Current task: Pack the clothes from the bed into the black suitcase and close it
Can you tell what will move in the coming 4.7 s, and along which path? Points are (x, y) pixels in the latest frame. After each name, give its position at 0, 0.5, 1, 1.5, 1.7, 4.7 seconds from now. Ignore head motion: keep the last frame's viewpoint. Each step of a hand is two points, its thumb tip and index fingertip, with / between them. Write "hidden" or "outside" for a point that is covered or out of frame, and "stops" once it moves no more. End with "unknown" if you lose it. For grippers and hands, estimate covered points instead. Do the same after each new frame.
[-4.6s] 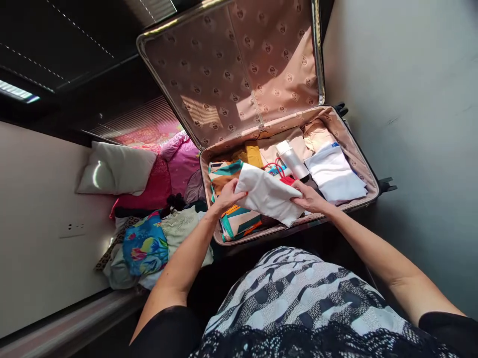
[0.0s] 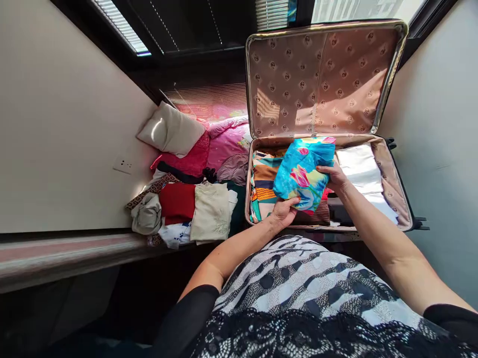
cream folded garment: (211, 212) (211, 212) (211, 212) (211, 212) (211, 208) (270, 170)
left hand: (303, 197)/(297, 187) (299, 210)/(298, 207) (263, 208)/(262, 207) unknown
right hand: (310, 167)/(309, 161) (294, 184)/(294, 170) (291, 188)/(288, 181) (291, 197)/(289, 188) (279, 199)/(276, 190) (274, 167)/(278, 155)

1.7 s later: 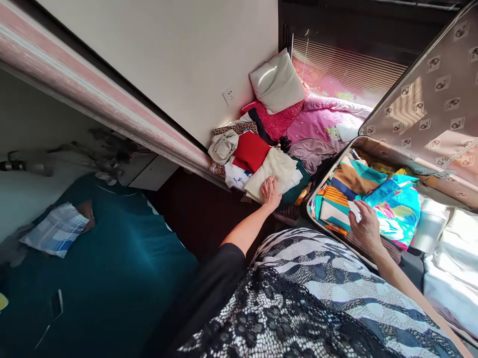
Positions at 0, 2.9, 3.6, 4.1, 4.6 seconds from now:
cream folded garment: (273, 174) (359, 178) (357, 176) stops
left hand: (282, 196)/(279, 182) (338, 200)/(330, 178) (275, 197)/(269, 195) (267, 190)/(261, 193) (269, 191)/(267, 186)
right hand: (349, 211)/(349, 200) (363, 178)/(374, 169) (338, 177)/(344, 164) unknown

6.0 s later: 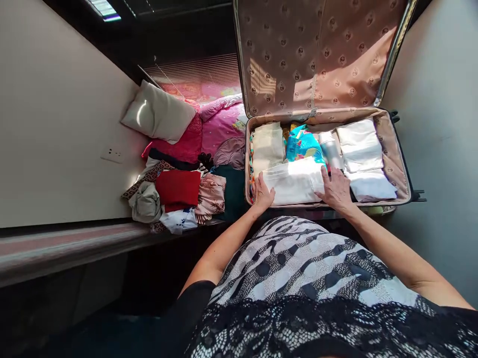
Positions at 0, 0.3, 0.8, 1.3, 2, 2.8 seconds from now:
red folded garment: (178, 189) (178, 189) (179, 185) (179, 181) (270, 184) (349, 178)
right hand: (313, 191)/(318, 171) (297, 196)/(292, 182) (277, 185)/(275, 174) (278, 196)/(279, 188) (283, 184)/(278, 167) unknown

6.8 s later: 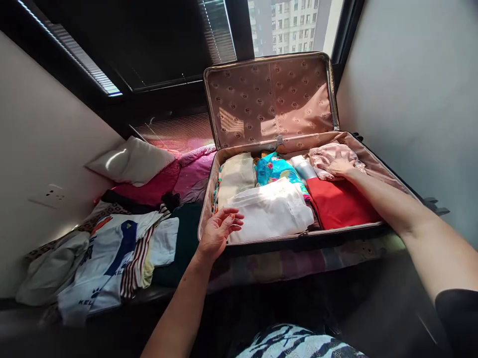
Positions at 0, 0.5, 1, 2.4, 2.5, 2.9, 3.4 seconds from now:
pale pink satin garment: (333, 159) hidden hidden hidden hidden hidden (290, 211)
grey-beige bundled garment: (54, 268) (54, 268) (54, 268) (51, 267) (55, 262) outside (151, 263)
left hand: (240, 212)/(237, 211) (159, 242)/(162, 238) (130, 268)/(108, 260) (73, 258)/(62, 250) (73, 256)/(73, 251) outside (141, 254)/(160, 240)

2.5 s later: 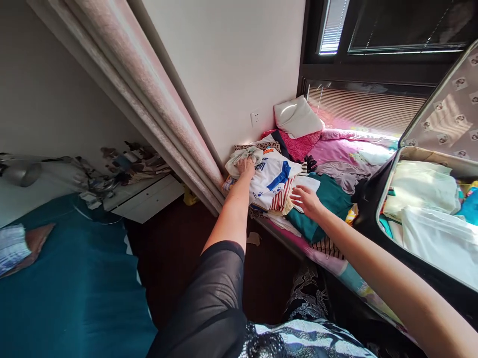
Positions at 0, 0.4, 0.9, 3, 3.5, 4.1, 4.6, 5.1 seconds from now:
grey-beige bundled garment: (244, 158) (239, 137) (363, 217) hidden hidden hidden hidden hidden
white jersey with blue print: (272, 177) (272, 177) (272, 177) (272, 177) (271, 177) (272, 181) (290, 193) (477, 234)
left hand: (253, 161)/(251, 157) (228, 132)/(233, 133) (334, 196)/(345, 195) (269, 192)/(264, 180) (270, 186)/(273, 187) (267, 187)/(264, 170) (299, 189)/(300, 169) (299, 191)/(309, 184)
right hand: (289, 189)/(293, 187) (306, 185)/(307, 178) (374, 203)/(375, 199) unknown

